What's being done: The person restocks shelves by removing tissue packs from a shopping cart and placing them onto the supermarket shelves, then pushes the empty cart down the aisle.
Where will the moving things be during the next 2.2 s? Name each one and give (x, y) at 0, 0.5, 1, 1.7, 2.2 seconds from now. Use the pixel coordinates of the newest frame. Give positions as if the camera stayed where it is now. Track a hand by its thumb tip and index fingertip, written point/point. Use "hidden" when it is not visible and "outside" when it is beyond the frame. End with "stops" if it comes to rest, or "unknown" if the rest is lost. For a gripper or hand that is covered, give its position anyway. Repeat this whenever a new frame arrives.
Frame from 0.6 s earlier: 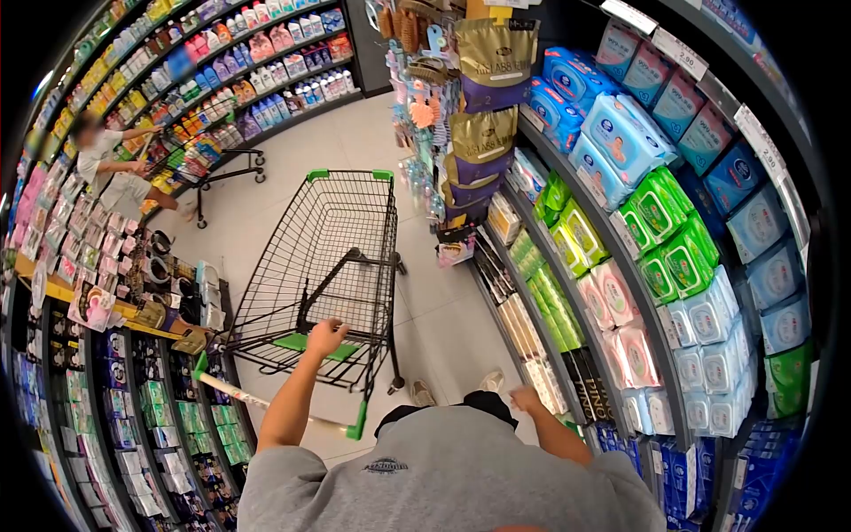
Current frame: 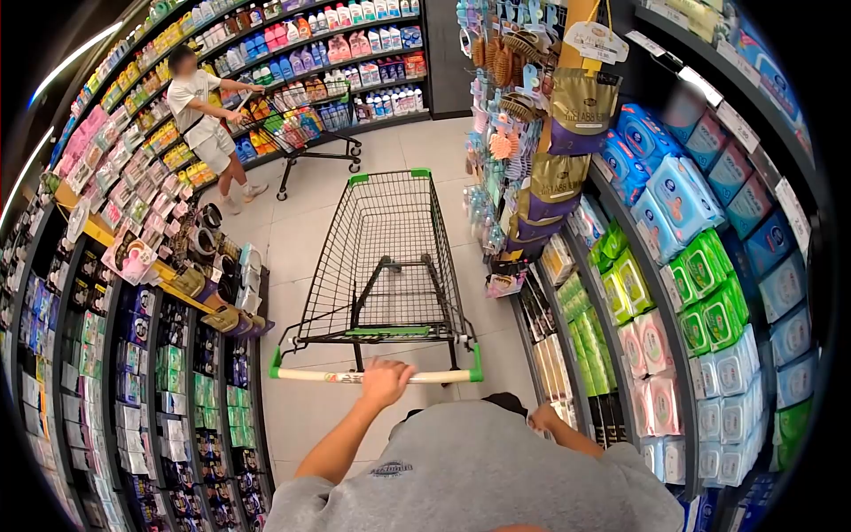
black wire shopping cart with green trim: (386, 270) (401, 241) (427, 207) (410, 186) (402, 182)
left hand: (414, 371)/(403, 366) (470, 340)/(458, 330) (486, 293)/(464, 292) (466, 258)/(448, 255) (454, 251)/(440, 247)
right hand: (525, 418)/(532, 422) (524, 398)/(523, 399) (519, 340)/(517, 343) (516, 305)/(513, 308) (530, 261)/(519, 263)

